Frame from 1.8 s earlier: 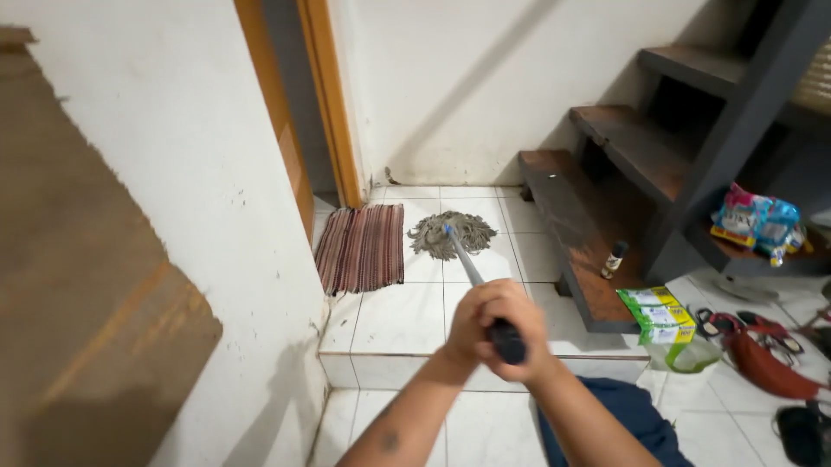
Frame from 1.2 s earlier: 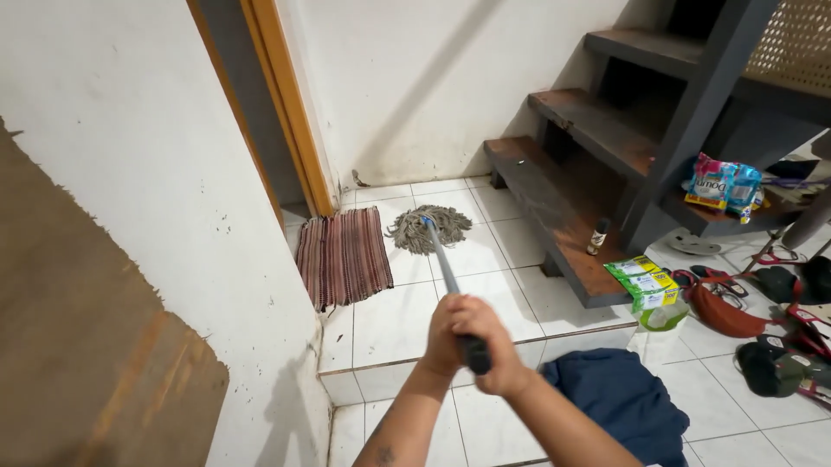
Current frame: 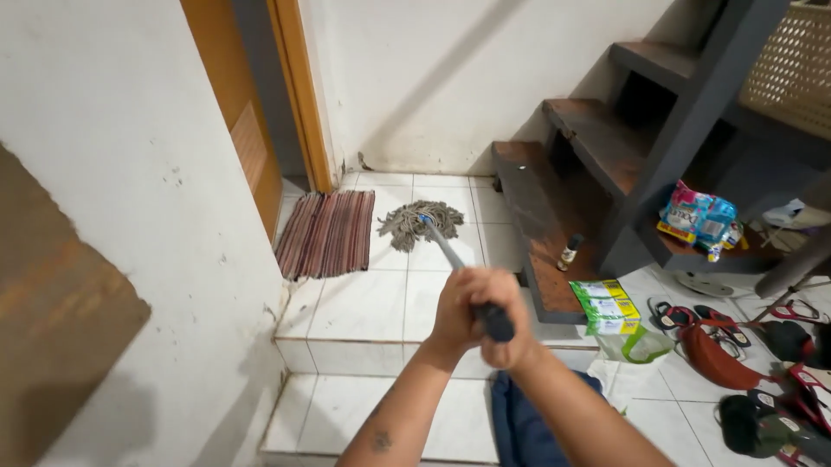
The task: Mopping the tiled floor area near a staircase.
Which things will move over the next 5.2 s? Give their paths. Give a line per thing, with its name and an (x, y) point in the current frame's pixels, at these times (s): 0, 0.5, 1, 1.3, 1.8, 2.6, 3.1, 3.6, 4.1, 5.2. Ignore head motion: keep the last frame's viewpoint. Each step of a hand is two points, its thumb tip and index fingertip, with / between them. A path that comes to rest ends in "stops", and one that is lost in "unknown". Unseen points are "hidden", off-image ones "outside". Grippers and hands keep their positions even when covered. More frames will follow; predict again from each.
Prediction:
string mop with grey handle: (441, 243) (492, 250) (525, 275) (490, 258) (407, 244) (342, 222) (341, 233) (377, 238) (495, 293) (513, 286)
left hand: (501, 309)/(494, 289) (530, 309)/(531, 299) (585, 338)/(580, 318) (552, 327)/(536, 295) (443, 297)/(443, 285) (392, 291)/(396, 264) (393, 301)/(393, 291) (406, 273)/(421, 274) (619, 367)/(589, 294) (610, 323)/(585, 274)
right hand: (485, 334)/(476, 299) (525, 341)/(522, 319) (581, 362)/(569, 329) (532, 334)/(523, 303) (406, 309)/(407, 284) (354, 292)/(358, 262) (343, 308)/(356, 281) (393, 314)/(395, 279) (647, 392)/(600, 311) (631, 349)/(595, 288)

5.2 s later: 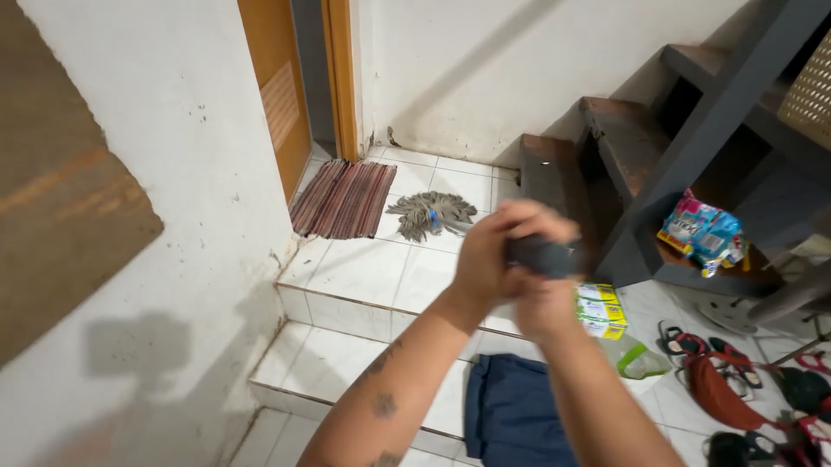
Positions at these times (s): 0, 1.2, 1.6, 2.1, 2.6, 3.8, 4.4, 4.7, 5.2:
string mop with grey handle: (456, 226) (329, 192) (317, 189) (299, 183) (385, 209) (502, 243) (496, 226) (468, 214) (375, 170)
left hand: (533, 271)/(533, 236) (364, 264)/(368, 256) (364, 254)/(370, 259) (339, 249)/(361, 228) (435, 300)/(455, 255) (556, 320)/(538, 285) (499, 261)/(514, 274) (520, 275)/(518, 252) (422, 255)/(421, 230)
right hand: (527, 279)/(521, 234) (294, 265)/(306, 245) (282, 256)/(299, 240) (270, 238)/(293, 209) (399, 289)/(418, 253) (555, 340)/(543, 298) (519, 313)/(517, 277) (502, 286)/(510, 250) (362, 237)/(377, 209)

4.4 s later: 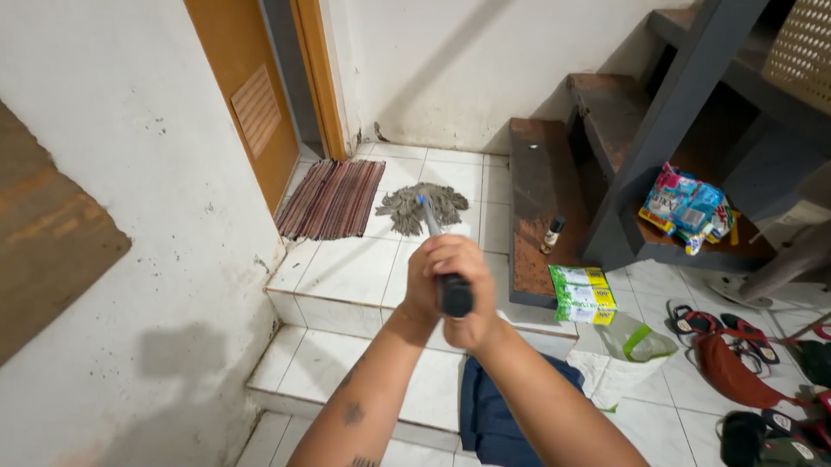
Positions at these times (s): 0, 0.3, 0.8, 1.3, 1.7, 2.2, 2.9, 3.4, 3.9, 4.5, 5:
string mop with grey handle: (431, 221) (399, 212) (310, 174) (283, 158) (270, 154) (224, 154) (260, 167) (370, 176) (442, 221) (418, 209) (386, 185)
left hand: (445, 254)/(463, 266) (457, 268)/(460, 244) (368, 255)/(368, 229) (331, 230)/(334, 212) (284, 198)/(323, 191) (260, 199)/(298, 197) (311, 208)/(334, 198) (414, 237)/(426, 205) (472, 298)/(473, 275) (452, 286)/(452, 266) (406, 263)/(408, 247)
right hand: (444, 309)/(445, 272) (422, 283)/(432, 246) (285, 245)/(303, 215) (258, 212)/(270, 193) (235, 199)/(256, 183) (129, 206)/(178, 168) (193, 218)/(223, 187) (348, 225)/(368, 193) (437, 318)/(438, 288) (405, 305)/(407, 273) (359, 263)/(368, 242)

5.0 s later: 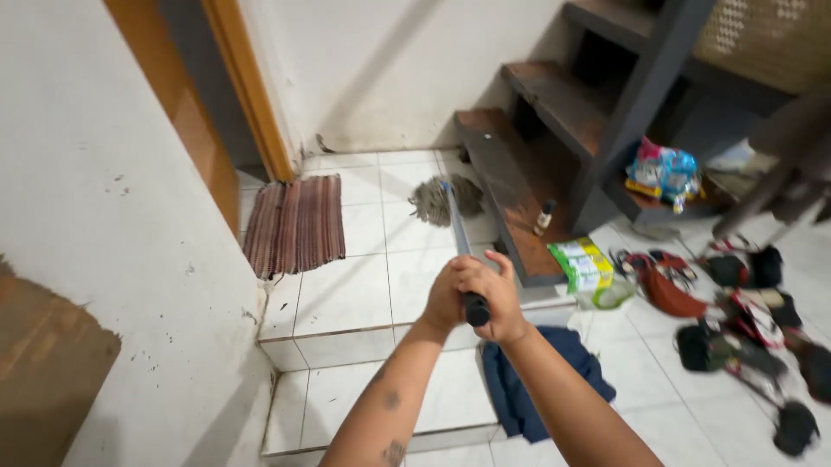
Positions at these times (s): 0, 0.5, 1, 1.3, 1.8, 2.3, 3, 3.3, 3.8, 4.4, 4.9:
string mop with grey handle: (457, 224) (422, 228) (422, 238) (447, 205) (525, 212) (567, 252) (475, 241) (441, 221) (437, 218) (494, 214) (561, 231)
left hand: (492, 300)/(488, 282) (464, 318)/(462, 303) (462, 328)/(461, 300) (459, 259)/(463, 241) (568, 278)/(557, 253) (629, 338)/(622, 307) (519, 318)/(520, 301) (464, 299)/(462, 265) (463, 302)/(465, 286) (532, 268)/(531, 249) (616, 276)/(614, 247)
right hand: (467, 317)/(464, 291) (421, 339)/(432, 312) (416, 342)/(433, 325) (453, 272)/(452, 249) (569, 296)/(565, 263) (637, 368)/(641, 338) (518, 363)/(521, 317) (441, 316)/(453, 284) (425, 323)/(442, 308) (524, 285)/(542, 265) (685, 320)/(651, 268)

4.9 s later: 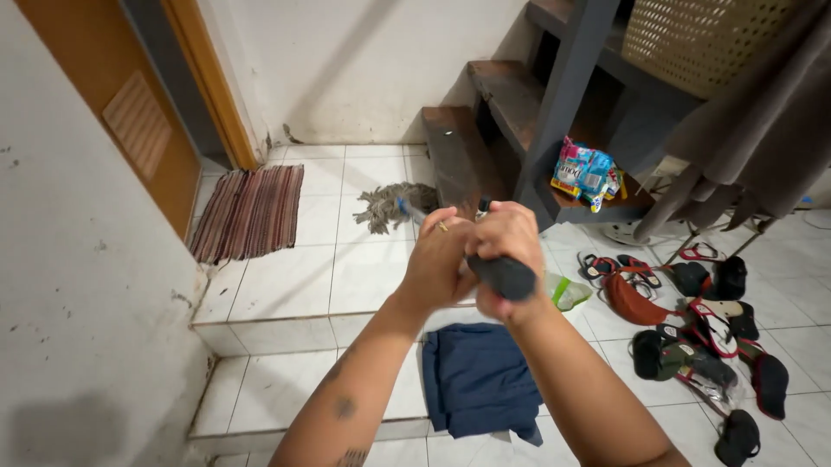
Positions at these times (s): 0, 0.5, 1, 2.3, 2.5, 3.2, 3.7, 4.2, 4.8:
string mop with grey handle: (414, 214) (420, 226) (370, 211) (230, 185) (225, 199) (333, 224) (399, 256) (389, 226) (327, 208)
left hand: (481, 263)/(480, 234) (511, 288)/(499, 243) (451, 263)/(446, 235) (282, 261)/(318, 226) (278, 305)/(326, 260) (408, 316)/(415, 273) (500, 349)/(493, 301) (435, 290)/(433, 274) (386, 267)/(391, 245)
right hand: (494, 305)/(487, 254) (513, 311)/(501, 255) (442, 284)/(434, 238) (257, 276)/(289, 232) (234, 316)/(275, 268) (389, 330)/(393, 292) (503, 402)/(486, 327) (412, 318)/(409, 292) (351, 281)/(358, 248)

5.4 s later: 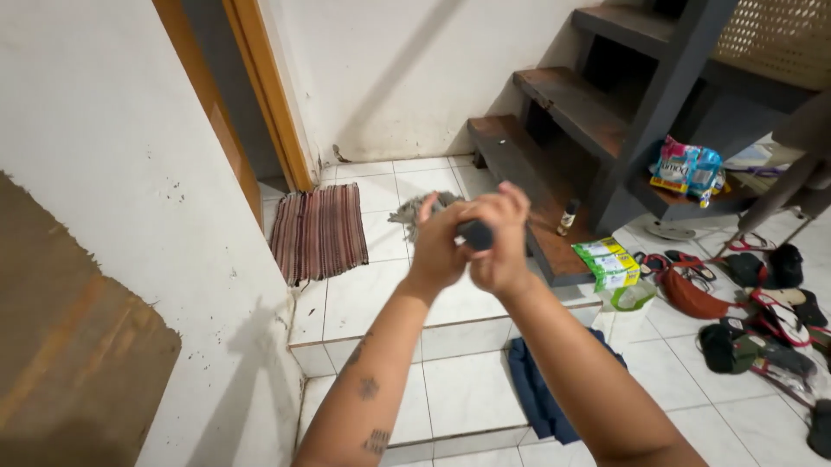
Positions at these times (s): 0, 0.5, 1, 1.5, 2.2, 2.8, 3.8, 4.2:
string mop with grey handle: (418, 211) (381, 217) (416, 201) (484, 195) (556, 215) (599, 230) (789, 413) outside
left hand: (484, 246)/(478, 209) (447, 259)/(461, 219) (484, 257)/(485, 229) (549, 238)/(535, 209) (604, 253)/(571, 229) (649, 283)/(620, 263) outside/(784, 424) outside
right hand: (474, 245)/(466, 212) (425, 262)/(434, 220) (488, 267)/(477, 225) (555, 238)/(548, 213) (623, 264)/(616, 239) (694, 305)/(672, 278) outside outside

